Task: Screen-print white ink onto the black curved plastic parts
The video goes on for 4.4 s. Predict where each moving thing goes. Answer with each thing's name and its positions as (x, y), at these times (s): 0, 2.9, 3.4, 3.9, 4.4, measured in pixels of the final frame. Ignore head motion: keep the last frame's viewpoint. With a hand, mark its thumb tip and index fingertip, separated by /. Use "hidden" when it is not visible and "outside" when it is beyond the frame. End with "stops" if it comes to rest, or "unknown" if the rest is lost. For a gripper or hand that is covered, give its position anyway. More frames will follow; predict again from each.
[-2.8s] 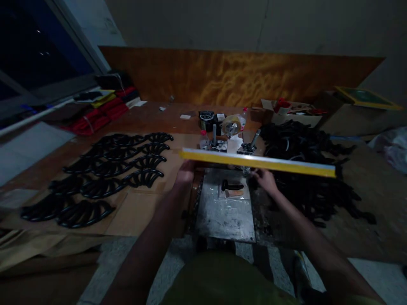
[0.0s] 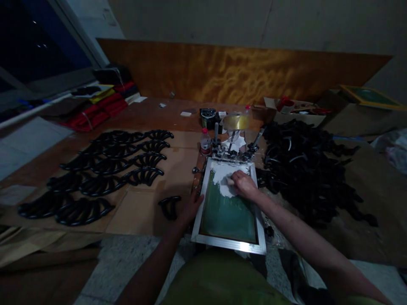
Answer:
aluminium screen printing frame: (230, 202) (265, 162) (259, 157) (230, 200) (230, 203)
small wooden squeegee: (232, 180) (236, 144) (236, 144) (236, 144) (233, 176)
left hand: (203, 195)/(202, 188) (160, 213)/(158, 211) (182, 162)/(187, 162) (202, 190)/(203, 186) (203, 195)/(202, 188)
right hand: (237, 184)/(233, 182) (234, 190)/(228, 185) (226, 195)/(221, 184) (253, 165)/(253, 153) (237, 181)/(234, 179)

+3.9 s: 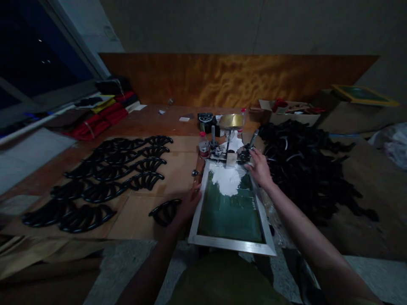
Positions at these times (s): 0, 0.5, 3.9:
small wooden squeegee: (231, 158) (232, 177) (234, 165)
right hand: (250, 165)/(250, 153) (235, 181)/(233, 180) (232, 170)/(230, 167)

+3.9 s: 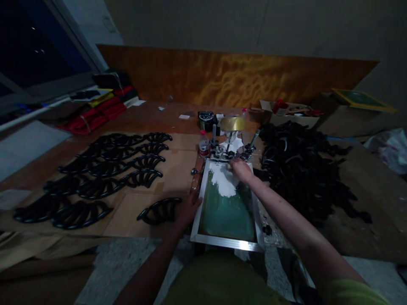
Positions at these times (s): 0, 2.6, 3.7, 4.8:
aluminium screen printing frame: (228, 201) (260, 158) stops
small wooden squeegee: (233, 164) (233, 145) stops
black curved plastic part: (172, 207) (172, 207) (146, 197) (140, 193)
black curved plastic part: (163, 209) (163, 209) (137, 199) (131, 196)
black curved plastic part: (155, 213) (155, 213) (128, 199) (122, 196)
black curved plastic part: (146, 216) (146, 216) (120, 200) (118, 197)
black curved plastic part: hidden (138, 222) (110, 203) (109, 199)
black curved plastic part: hidden (236, 183) (228, 186) (228, 187)
left hand: (202, 197)/(200, 190) (145, 220)/(143, 226) (145, 208)/(137, 203) (139, 205)/(131, 198)
right hand: (232, 169)/(229, 167) (238, 188)/(234, 188) (235, 194)/(230, 189) (142, 212)/(139, 207)

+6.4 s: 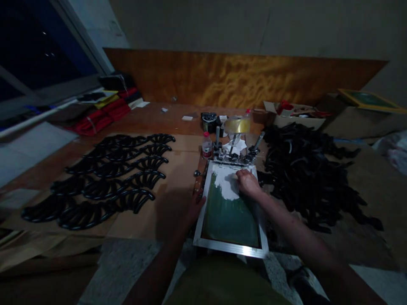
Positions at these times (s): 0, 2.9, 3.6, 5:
aluminium screen printing frame: (231, 207) (262, 165) (262, 165) (232, 206)
small wooden squeegee: (238, 177) (237, 148) (237, 148) (237, 193)
black curved plastic part: hidden (282, 188) (233, 189) hidden
right hand: (240, 182)/(237, 180) (280, 197)/(280, 197) (236, 193)/(231, 187) (241, 197)/(235, 196)

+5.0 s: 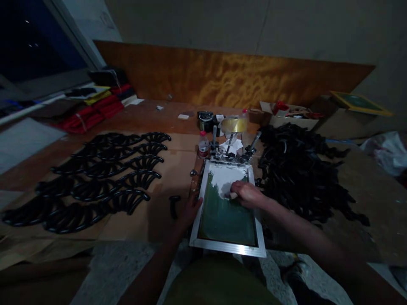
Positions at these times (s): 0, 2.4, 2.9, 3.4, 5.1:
aluminium screen printing frame: (228, 206) (253, 164) (230, 204) (228, 204) (243, 164)
small wooden squeegee: (233, 193) (234, 148) (234, 148) (229, 185) (232, 149)
left hand: (200, 199)/(199, 192) (191, 161)/(195, 167) (199, 194)/(201, 189) (202, 199)/(200, 193) unknown
right hand: (237, 196)/(231, 195) (229, 192)/(225, 189) (255, 169)/(255, 159) (235, 189)/(231, 187) (256, 190)/(251, 188)

